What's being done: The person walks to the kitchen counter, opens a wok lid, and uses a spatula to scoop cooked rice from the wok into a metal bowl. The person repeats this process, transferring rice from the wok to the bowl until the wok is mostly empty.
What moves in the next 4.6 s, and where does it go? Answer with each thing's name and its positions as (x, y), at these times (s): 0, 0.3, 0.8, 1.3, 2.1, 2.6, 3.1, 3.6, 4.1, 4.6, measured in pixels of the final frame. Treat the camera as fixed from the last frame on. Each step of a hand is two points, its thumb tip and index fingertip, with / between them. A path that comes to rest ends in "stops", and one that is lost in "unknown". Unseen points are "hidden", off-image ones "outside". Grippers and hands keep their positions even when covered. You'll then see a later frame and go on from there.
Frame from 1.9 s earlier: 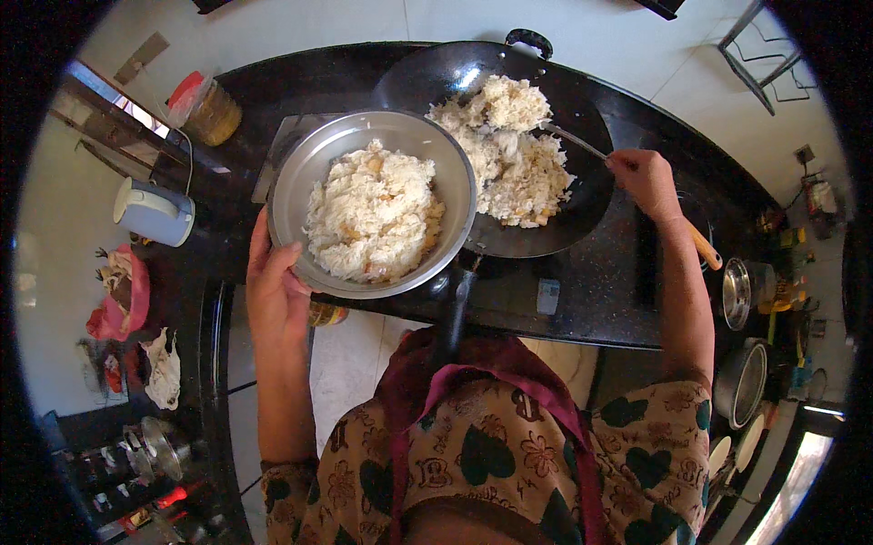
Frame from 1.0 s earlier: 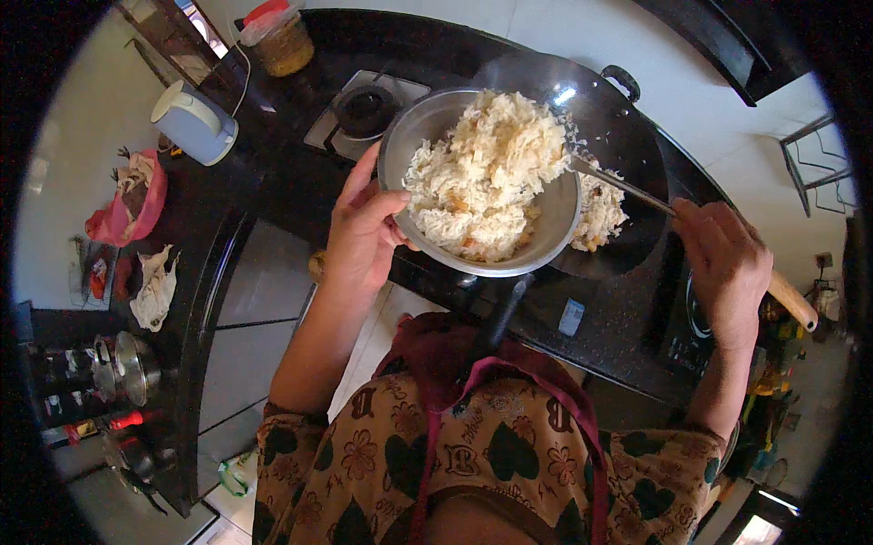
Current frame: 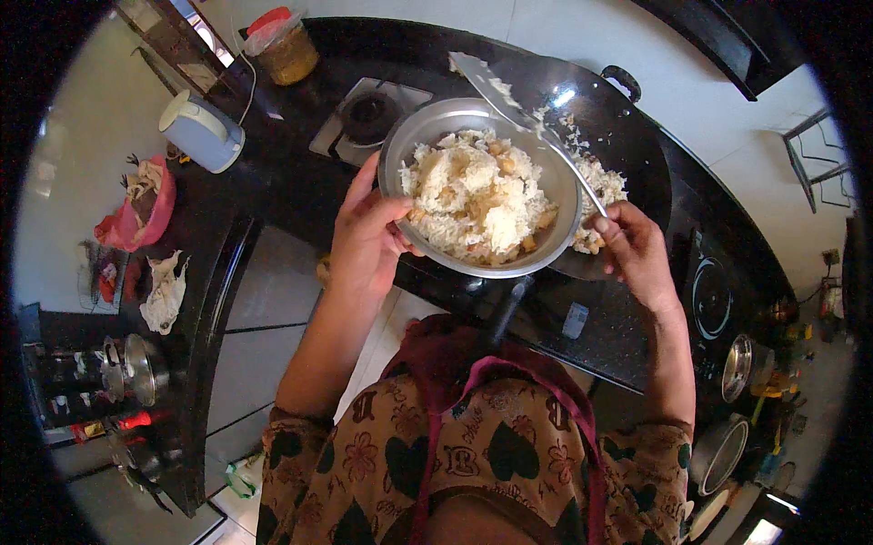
metal spatula with wooden handle: (552, 147) (542, 128) (473, 127) (328, 153) (225, 201) (249, 194) (253, 187) (237, 212) (232, 195) (237, 186)
steel bowl: (480, 188) (485, 190) (453, 189) (320, 186) (216, 227) (205, 224) (201, 224) stops
left hand: (405, 197)/(391, 151) (410, 204)/(390, 158) (386, 218)/(356, 178) (283, 229)/(269, 204) (211, 264)/(199, 253) (202, 262)/(205, 269) (202, 256)/(197, 253) (186, 257)/(188, 254) (186, 258)/(187, 256) (198, 260)/(202, 263)
right hand: (599, 222)/(600, 230) (587, 206)/(588, 213) (553, 186)/(556, 190) (370, 165)/(381, 167) (248, 205)/(255, 201) (258, 193)/(264, 188) (264, 182)/(265, 176) (251, 209)/(248, 203) (245, 195)/(242, 188) (249, 187)/(253, 185)

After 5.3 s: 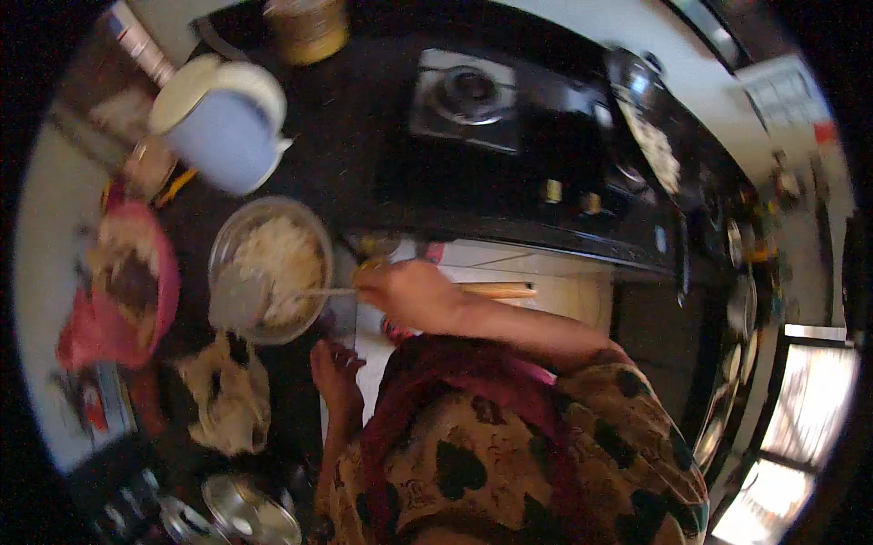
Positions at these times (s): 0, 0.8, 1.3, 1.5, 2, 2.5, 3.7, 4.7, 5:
metal spatula with wooden handle: (355, 290) (712, 203) (731, 191) (735, 182) (701, 144) (732, 172) (706, 211) stops
left hand: (326, 339)/(335, 339) (478, 311)/(475, 314) (647, 265)/(649, 273) (666, 256)/(670, 268) (670, 261)/(671, 273) (663, 266)/(656, 266) (668, 342)/(663, 347) (705, 322)/(703, 326) (702, 332)/(701, 339)
right hand: (371, 296)/(369, 286) (724, 222)/(724, 225) (748, 200)/(748, 203) (749, 185)/(750, 186) (710, 148)/(708, 147) (739, 169)/(739, 170) (680, 362)/(681, 363) (704, 335)/(707, 328) (726, 272)/(721, 268)

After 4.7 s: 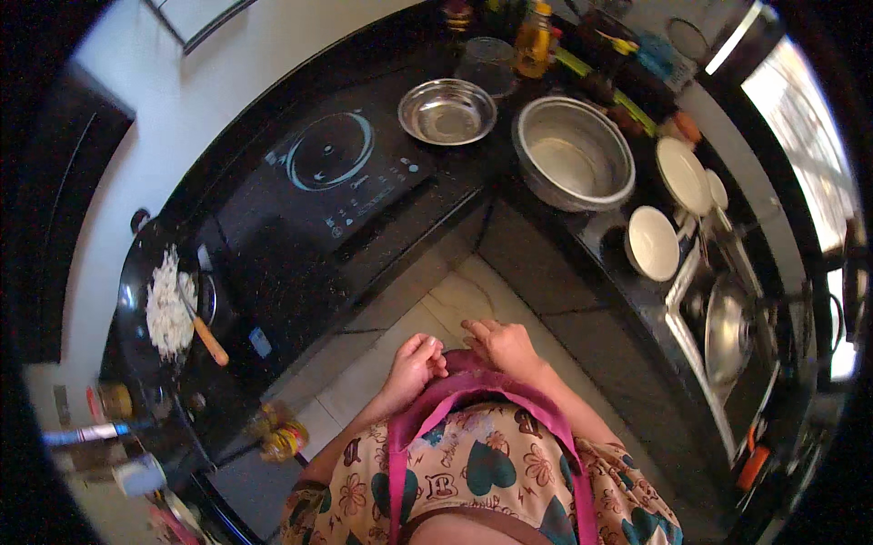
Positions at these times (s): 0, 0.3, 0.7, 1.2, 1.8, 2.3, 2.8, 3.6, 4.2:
metal spatula with wooden handle: (198, 322) (198, 322) (198, 322) (198, 322) (198, 322) (219, 276) (180, 193) (183, 226) (123, 266)
shiny steel bowl: (447, 112) (447, 112) (465, 103) (291, 168) (233, 522) (210, 536) (158, 465) (123, 406) (134, 347)
left hand: (434, 338)/(439, 344) (442, 357)/(449, 366) (394, 403)/(413, 414) (301, 466)/(311, 455) (294, 537)/(278, 543) outside/(244, 542) (195, 498)/(195, 490) (137, 431)/(140, 428) (133, 370)/(145, 357)
right hand: (474, 337)/(473, 322) (469, 176)/(468, 174) (471, 122)/(468, 123) (355, 195)/(350, 180) (205, 436)/(192, 420) (203, 279)/(187, 275) (176, 196)/(178, 190) (176, 229)/(179, 221) (120, 268)/(109, 270)

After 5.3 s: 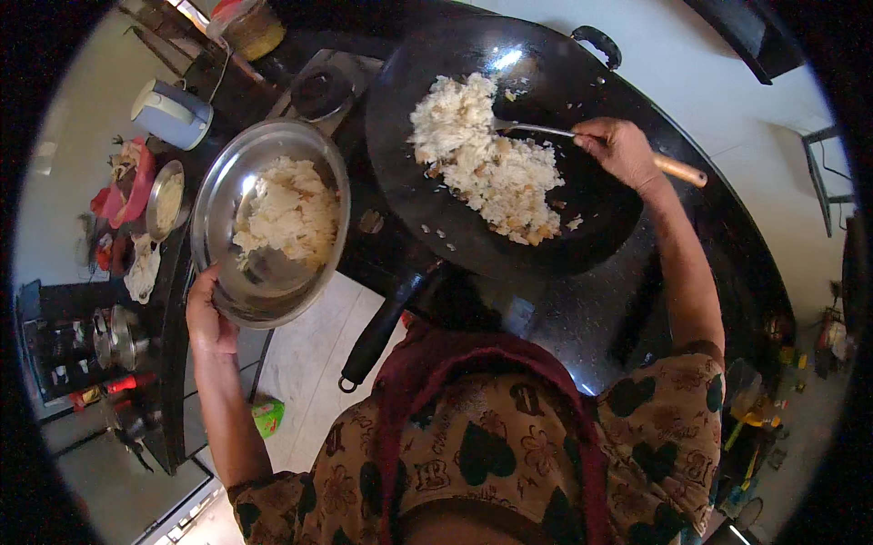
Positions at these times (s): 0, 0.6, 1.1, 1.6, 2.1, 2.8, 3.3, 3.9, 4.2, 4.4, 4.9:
metal spatula with wooden handle: (566, 134) (645, 146) (639, 221) (634, 214) (683, 158) (580, 176) (660, 147) (650, 218) (653, 217) (672, 189) (668, 180)
shiny steel bowl: (270, 223) (338, 178) (434, 187) (432, 203) (371, 181) (287, 227) (372, 189) (459, 196) (458, 199) (457, 201) (448, 204)
left hand: (212, 265)/(226, 252) (264, 215)/(257, 181) (358, 182)/(358, 158) (356, 209)/(356, 182) (294, 217)/(289, 191) (216, 277)/(219, 258) (289, 210)/(287, 184) (379, 179)/(384, 158) (377, 188)/(380, 162) (377, 192)/(379, 164) (363, 198)/(370, 177)
right hand: (590, 139)/(589, 130) (673, 168)/(674, 156) (670, 224)/(670, 203) (717, 255)/(718, 229) (725, 203)/(725, 187) (599, 182)/(599, 174) (686, 173)/(687, 161) (680, 228)/(685, 211) (684, 226)/(685, 202) (709, 196)/(706, 165) (769, 245)/(772, 216)

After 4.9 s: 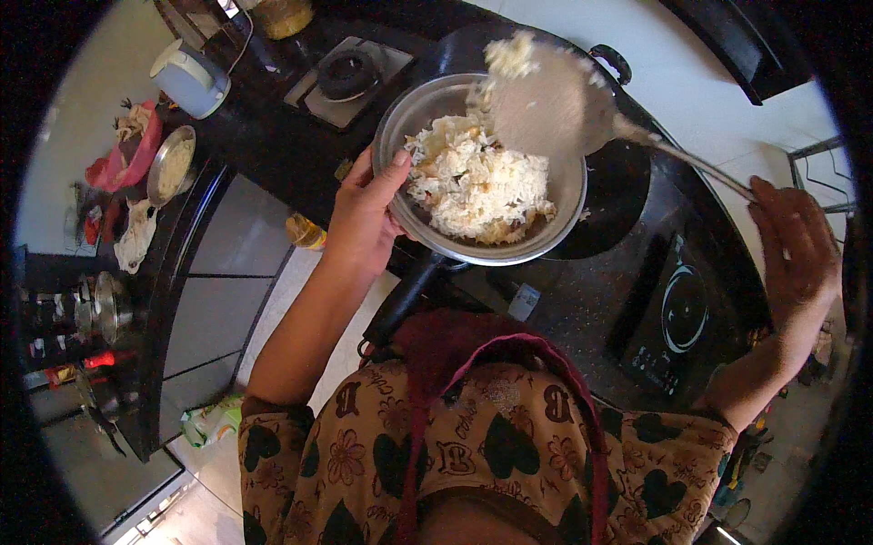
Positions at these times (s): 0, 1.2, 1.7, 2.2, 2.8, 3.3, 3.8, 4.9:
metal spatula with wooden handle: (675, 153) (620, 138) (676, 155) (576, 156) (648, 156) (671, 222) (695, 226) (661, 267)
shiny steel bowl: (479, 169) (310, 158) (313, 165) (325, 175) (447, 175) (484, 202) (499, 223) (506, 227)
left hand: (402, 152)/(406, 138) (217, 206)/(227, 191) (221, 213)/(232, 195) (227, 222)/(236, 206) (356, 166)/(360, 147) (398, 178)/(401, 150) (419, 193)/(422, 160) (425, 192)/(433, 163)
right hand: (760, 208)/(760, 180) (636, 144)/(636, 137) (691, 159)/(692, 155) (599, 165)/(599, 157) (715, 206)/(718, 189) (715, 264)/(724, 248) (752, 293)/(763, 277) (700, 351)/(718, 341)

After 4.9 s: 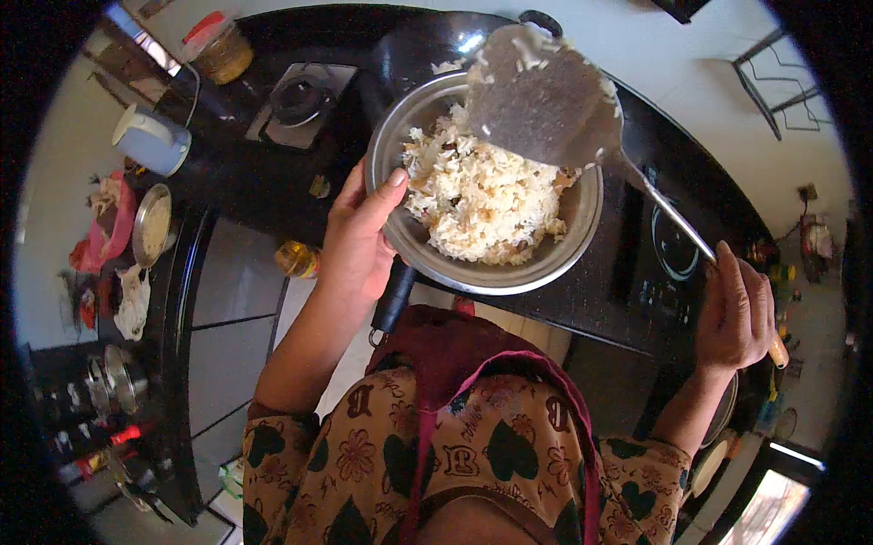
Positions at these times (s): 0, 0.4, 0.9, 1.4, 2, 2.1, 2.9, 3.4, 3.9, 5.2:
metal spatula with wooden handle: (647, 188) (621, 225) (652, 139) (650, 257) (618, 189) (571, 137) (431, 101) (458, 79) (464, 67) (440, 114)
shiny steel bowl: (484, 184) (478, 183) (488, 207) (501, 227) (512, 227) stops
black wok: (477, 109) (477, 109) (477, 109) (477, 109) (477, 109) (477, 109) (362, 82) stops
left hand: (399, 172)/(401, 146) (394, 175)/(397, 149) (431, 198)/(435, 183) (455, 227)/(453, 211) (340, 242)/(374, 249) (290, 233)/(331, 238) (251, 206)/(285, 208) (251, 210)/(285, 211) (245, 209)/(276, 209) (255, 213)/(281, 209)
right hand: (709, 260)/(723, 242) (688, 272)/(696, 255) (713, 204)/(712, 184) (686, 299)/(689, 291) (664, 256)/(666, 246) (635, 187)/(637, 178) (446, 102)/(455, 99) (474, 81)/(482, 79) (487, 79)/(473, 60) (456, 116)/(463, 112)

